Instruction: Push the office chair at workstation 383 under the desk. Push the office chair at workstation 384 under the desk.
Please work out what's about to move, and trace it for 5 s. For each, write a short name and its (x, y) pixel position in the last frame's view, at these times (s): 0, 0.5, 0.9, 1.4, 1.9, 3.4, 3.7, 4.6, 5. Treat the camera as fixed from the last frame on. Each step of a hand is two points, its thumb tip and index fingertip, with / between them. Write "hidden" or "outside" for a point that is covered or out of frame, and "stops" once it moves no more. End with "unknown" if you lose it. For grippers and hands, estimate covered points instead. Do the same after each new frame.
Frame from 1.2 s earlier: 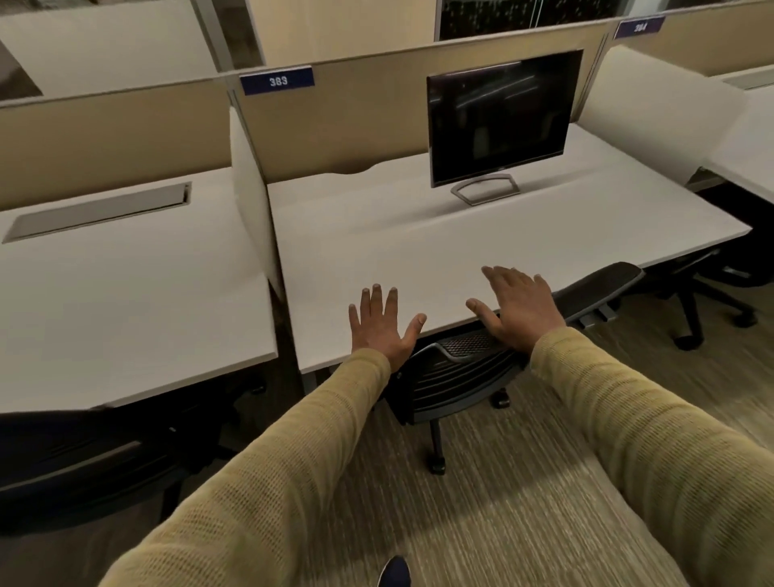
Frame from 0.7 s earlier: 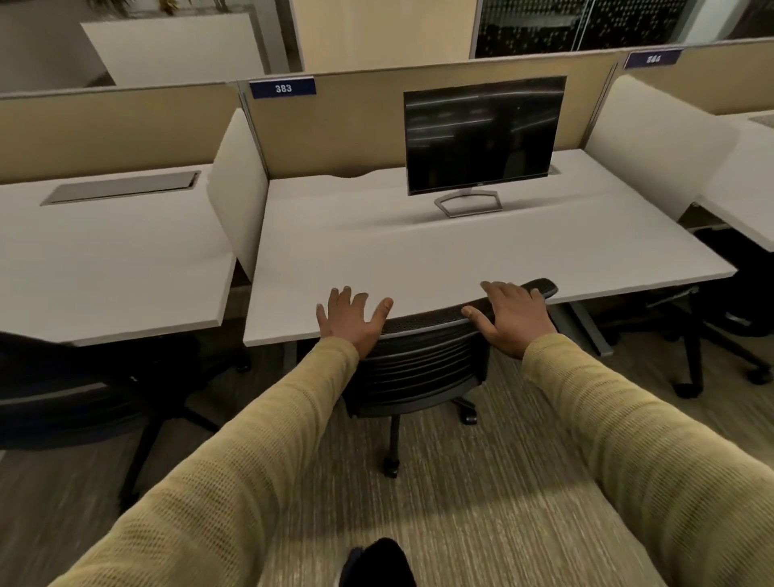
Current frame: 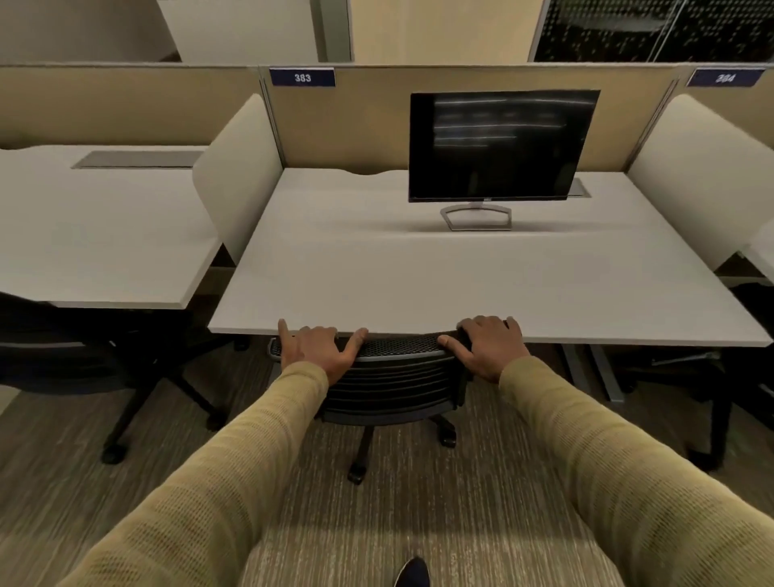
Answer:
black wheeled office chair: (389, 381) (395, 412) (430, 442) (461, 435) (463, 398) (430, 374) stops
black wheeled office chair: (750, 357) (750, 357) (750, 357) (750, 357) (750, 357) (750, 357) (750, 357) (750, 357) outside
left hand: (367, 331)/(331, 358) (402, 379)/(359, 401) (469, 427)/(416, 453) (525, 410)/(473, 436) (510, 340)/(464, 362) outside outside outside outside
right hand: (442, 339)/(462, 335) (469, 401)/(488, 380) (559, 452)/(566, 437) (607, 420)/(614, 416) (581, 350)/(591, 353) outside outside outside outside

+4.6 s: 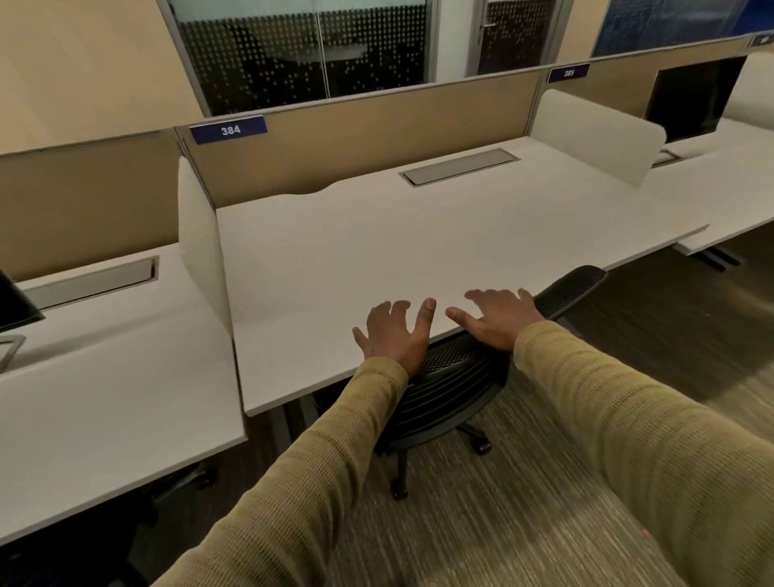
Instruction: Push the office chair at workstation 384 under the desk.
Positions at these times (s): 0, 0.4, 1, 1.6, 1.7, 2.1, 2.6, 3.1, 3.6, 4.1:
black wheeled office chair: (453, 381) (457, 380) (465, 373) (502, 406) (515, 418) (552, 426) (568, 414) (565, 377) (551, 349) (535, 330)
left hand: (433, 302)/(411, 307) (468, 329)/(426, 356) (470, 327)/(443, 366) (524, 371)/(494, 418) (542, 383)/(511, 431) (634, 395)/(568, 439) (639, 366)/(584, 413) (607, 319)/(574, 367) (583, 286)/(551, 327) (551, 268)/(526, 306)
right hand: (453, 310)/(474, 300) (524, 317)/(530, 316) (567, 290)/(567, 295) (642, 329)/(633, 329) (666, 337)/(656, 335) (725, 340)/(706, 343) (747, 326)/(728, 333) (714, 284)/(704, 293) (678, 255)/(668, 262) (648, 239)/(645, 249)

